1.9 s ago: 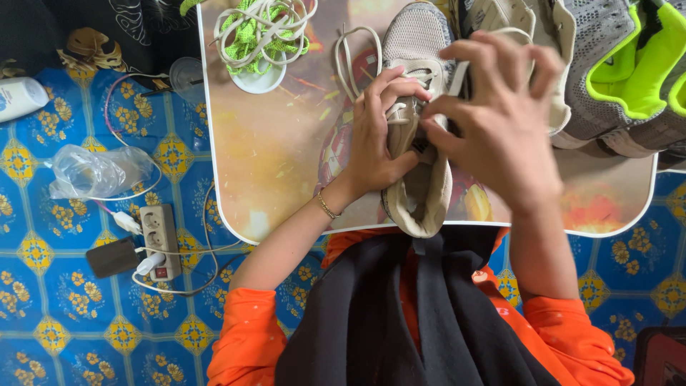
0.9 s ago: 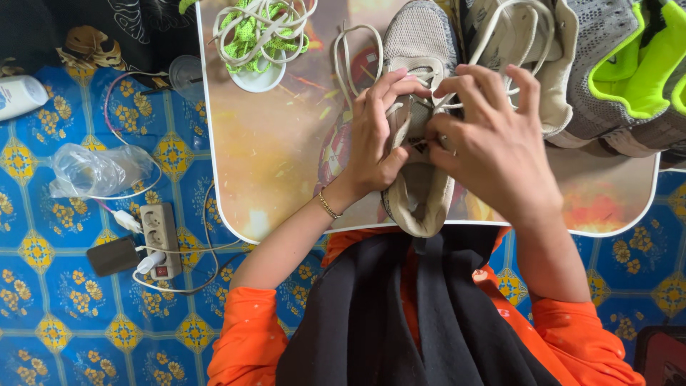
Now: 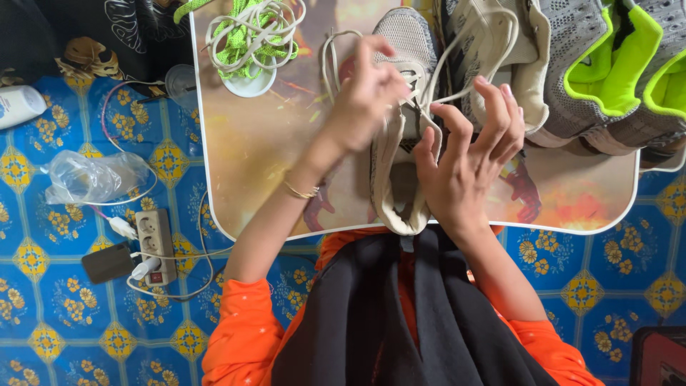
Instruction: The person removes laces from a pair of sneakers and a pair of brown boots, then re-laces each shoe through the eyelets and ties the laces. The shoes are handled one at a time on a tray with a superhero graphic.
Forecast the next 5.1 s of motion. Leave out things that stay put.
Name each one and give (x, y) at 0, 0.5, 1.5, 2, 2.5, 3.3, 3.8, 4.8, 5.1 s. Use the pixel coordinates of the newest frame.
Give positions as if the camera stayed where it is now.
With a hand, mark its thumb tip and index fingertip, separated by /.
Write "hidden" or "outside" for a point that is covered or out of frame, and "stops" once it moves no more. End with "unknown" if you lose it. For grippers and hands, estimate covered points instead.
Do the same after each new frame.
beige shoelace: (418, 90) (408, 87) (386, 85) (408, 92) (364, 76) (363, 79) (366, 82) (361, 61) (398, 83)
left hand: (405, 86)/(404, 51) (398, 73)/(393, 68) (360, 41)/(347, 41) (391, 87)/(400, 82) (310, 18)/outside (330, 21)/(323, 16) (355, 56)/(347, 57) (402, 149)/(379, 66) (403, 149)/(376, 67)
right hand: (434, 129)/(444, 111) (436, 130)/(445, 111) (434, 131)/(444, 105) (435, 132)/(444, 106) (436, 134)/(443, 108) (431, 137)/(435, 106) (433, 137)/(436, 109) (428, 93)/(427, 85) (430, 97)/(430, 78)

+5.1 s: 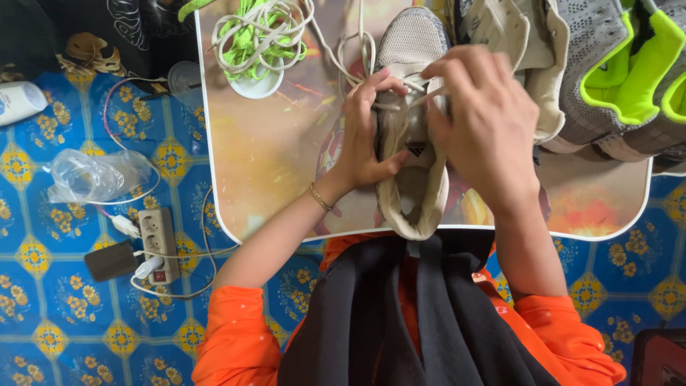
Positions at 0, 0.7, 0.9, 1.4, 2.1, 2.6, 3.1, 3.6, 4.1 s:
beige shoelace: (405, 88) (412, 93) (404, 92) (424, 94) (409, 92) (448, 93) (466, 85) (422, 88) (445, 94)
left hand: (409, 155)/(383, 70) (415, 156)/(377, 74) (413, 155)/(374, 74) (415, 157)/(379, 78) (411, 154)/(379, 77) (414, 155)/(384, 78) (417, 155)/(387, 76) (411, 150)/(392, 80) (407, 150)/(405, 108)
right hand: (438, 103)/(439, 84) (425, 116)/(432, 88) (425, 114)/(417, 108) (465, 97)/(463, 67) (433, 101)/(422, 94) (607, 53)/(590, 41) (623, 30)/(631, 9) (442, 104)/(430, 93) (529, 87)/(518, 80)

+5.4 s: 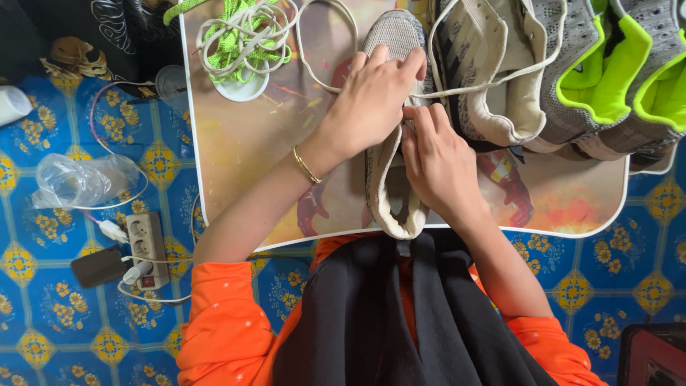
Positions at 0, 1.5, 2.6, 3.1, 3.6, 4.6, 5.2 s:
beige shoelace: (434, 94) (388, 84) (371, 75) (398, 86) (377, 76) (345, 66) (335, 50)
left hand: (401, 96)/(414, 74) (371, 61)/(357, 73) (318, 28)/(318, 26) (391, 87)/(389, 73) (365, 65)/(367, 40) (301, 9)/(294, 4) (389, 96)/(391, 84)
right hand: (406, 132)/(405, 114) (408, 129)/(406, 113) (410, 129)/(407, 115) (408, 129)/(404, 113) (409, 130)/(407, 118) (406, 130)/(404, 118) (419, 113)/(418, 100)

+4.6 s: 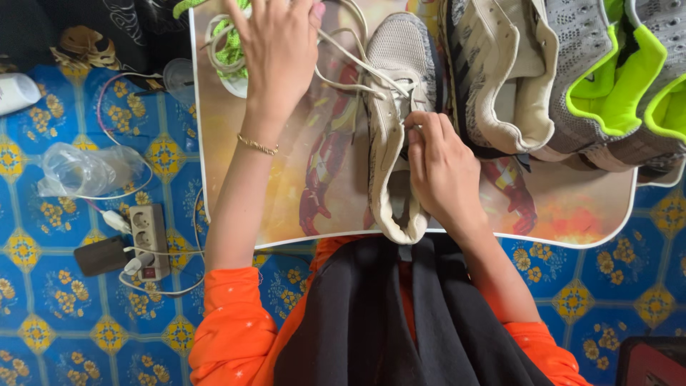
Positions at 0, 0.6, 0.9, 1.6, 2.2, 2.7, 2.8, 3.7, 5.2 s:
beige shoelace: (354, 64) (345, 48) (362, 51) (368, 60) (352, 40) (363, 45) (363, 44) (405, 89) (431, 87)
left hand: (312, 5)/outside (396, 97)/(399, 85) (403, 102)/(404, 97) (385, 65)/(384, 58) (410, 131)/(390, 87) (399, 120)/(395, 87) (398, 120)/(393, 91) (401, 121)/(392, 90) (398, 119)/(388, 92)
right hand: (413, 132)/(411, 120) (426, 115)/(426, 102) (424, 106)/(420, 99) (419, 110)/(421, 104) (399, 98)/(402, 86) (443, 40)/(429, 75) (440, 47)/(434, 61) (414, 104)/(428, 97) (512, 88)/(518, 69)

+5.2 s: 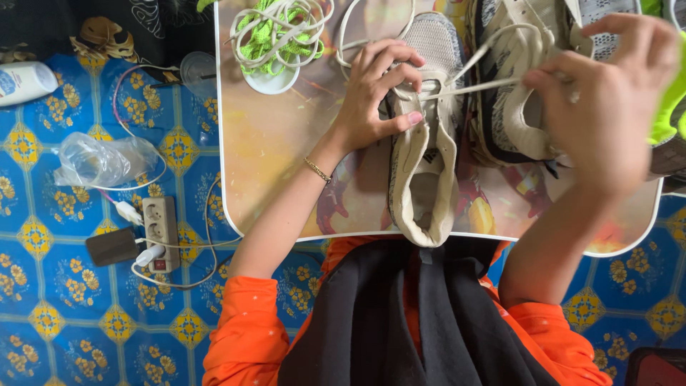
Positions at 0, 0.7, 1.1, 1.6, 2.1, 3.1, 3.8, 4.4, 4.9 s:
beige shoelace: (456, 88) (459, 83) (462, 74) (459, 94) (446, 84) (461, 110) (426, 86) (421, 83) (443, 67)
left hand: (419, 120)/(410, 92) (420, 119)/(412, 91) (423, 119)/(415, 88) (421, 121)/(414, 90) (420, 120)/(414, 88) (413, 117)/(408, 94) (417, 155)/(429, 111) (419, 141)/(427, 113) (417, 137)/(425, 114)
right hand: (541, 92)/(549, 72) (550, 89)/(560, 64) (433, 104)/(440, 95) (482, 111)/(485, 102) (434, 113)/(434, 109) (488, 128)/(482, 122) (438, 99)/(434, 91) (432, 84)/(439, 75) (469, 39)/(469, 34)

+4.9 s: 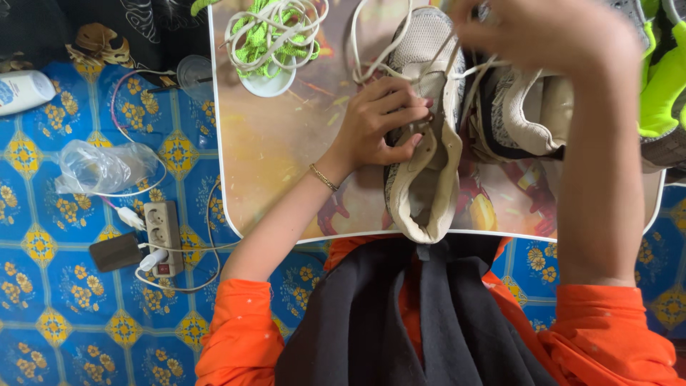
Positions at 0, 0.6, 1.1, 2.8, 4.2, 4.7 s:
beige shoelace: (439, 64) (434, 65) (453, 63) (447, 53) (443, 50) (430, 55)
left hand: (416, 135)/(423, 113) (413, 133)/(437, 109) (410, 133)/(430, 112) stops
right hand: (465, 36)/(464, 31) (431, 36)/(425, 27) (443, 12)/(460, 13) (447, 29)/outside (471, 1)/(481, 5) (424, 20)/(434, 12)

